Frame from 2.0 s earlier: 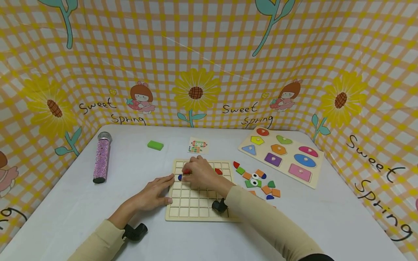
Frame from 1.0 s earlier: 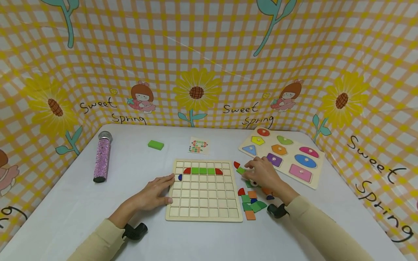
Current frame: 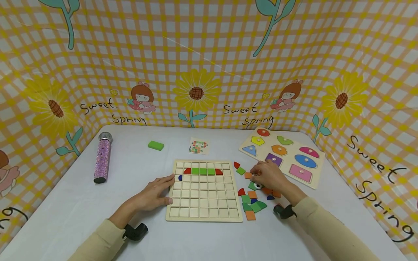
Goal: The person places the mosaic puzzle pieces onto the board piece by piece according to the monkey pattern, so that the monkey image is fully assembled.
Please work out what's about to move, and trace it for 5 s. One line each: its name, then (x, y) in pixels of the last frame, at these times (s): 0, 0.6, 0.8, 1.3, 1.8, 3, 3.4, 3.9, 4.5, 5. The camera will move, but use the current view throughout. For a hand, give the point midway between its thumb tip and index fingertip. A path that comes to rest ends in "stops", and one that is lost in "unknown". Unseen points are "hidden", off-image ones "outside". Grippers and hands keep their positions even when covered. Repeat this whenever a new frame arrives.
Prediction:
orange square tile: (248, 175) (218, 173) (203, 175) (187, 176) stops
white round eye tile: (256, 176) (256, 176) (256, 176) (256, 176) (256, 176) hidden hidden (256, 176) (247, 172) (213, 174)
right hand: (259, 175) (230, 174) (218, 175) (202, 176) (201, 177) (246, 168) (260, 172) (265, 177) (257, 172) (225, 173)

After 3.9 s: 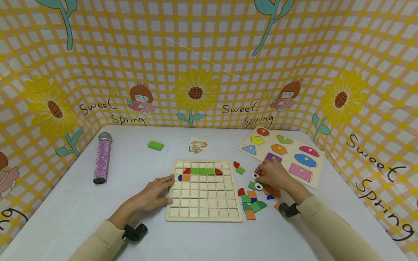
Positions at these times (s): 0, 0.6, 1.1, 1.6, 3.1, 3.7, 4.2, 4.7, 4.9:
white round eye tile: (256, 175) (246, 171) (213, 174) (196, 176) stops
right hand: (264, 176) (256, 172) (224, 173) (207, 176) (215, 175) (256, 180) (268, 186) stops

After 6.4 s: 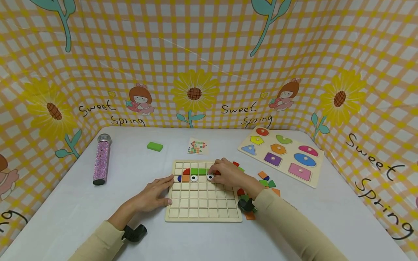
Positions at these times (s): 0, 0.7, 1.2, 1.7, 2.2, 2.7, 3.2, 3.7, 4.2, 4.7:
orange square tile: (262, 175) (262, 175) (262, 175) (262, 175) (263, 175) (263, 175) (263, 175) (246, 172) (223, 174) (219, 178)
right hand: (220, 177) (221, 177) (223, 176) (247, 168) (266, 170) (273, 175) (273, 175) (257, 172) (234, 174) (230, 177)

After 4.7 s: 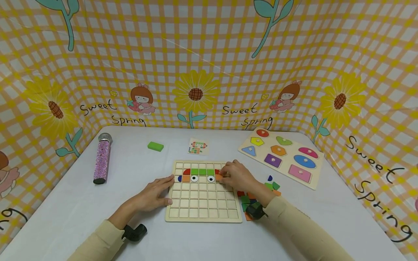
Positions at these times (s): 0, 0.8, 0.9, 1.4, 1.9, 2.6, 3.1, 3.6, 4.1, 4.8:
blue semicircle tile: (270, 178) (270, 178) (270, 178) (270, 178) (270, 178) (270, 178) (271, 177) (259, 171) (234, 171) (226, 178)
right hand: (230, 178) (230, 178) (231, 177) (255, 168) (280, 172) (280, 178) (279, 178) (268, 172) (244, 172) (235, 179)

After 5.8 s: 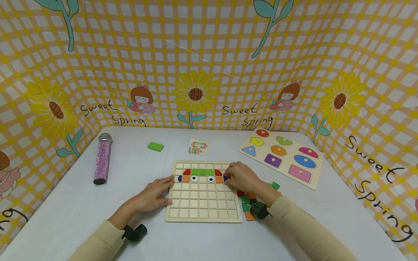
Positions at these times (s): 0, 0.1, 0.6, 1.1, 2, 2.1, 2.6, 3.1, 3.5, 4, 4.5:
red quarter-circle tile: (240, 194) (240, 194) (240, 194) (240, 194) (240, 194) (240, 194) (240, 194) (240, 193) (240, 193) (241, 193) (232, 187)
right hand: (235, 180) (235, 179) (235, 179) (238, 178) (251, 194) (252, 195) (258, 195) (251, 194) (251, 193) (254, 193) (245, 188)

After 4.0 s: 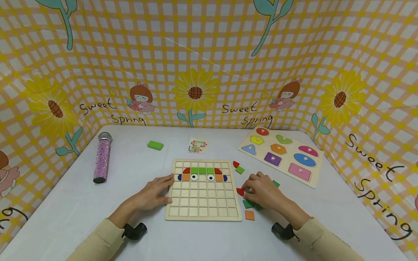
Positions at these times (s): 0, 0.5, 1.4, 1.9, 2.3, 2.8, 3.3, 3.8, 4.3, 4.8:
red quarter-circle tile: (240, 191) (232, 186) (187, 181) (185, 184) stops
right hand: (253, 192) (244, 186) (202, 181) (200, 183) (200, 183) (200, 184) (212, 177) (246, 171) (253, 172) (252, 171)

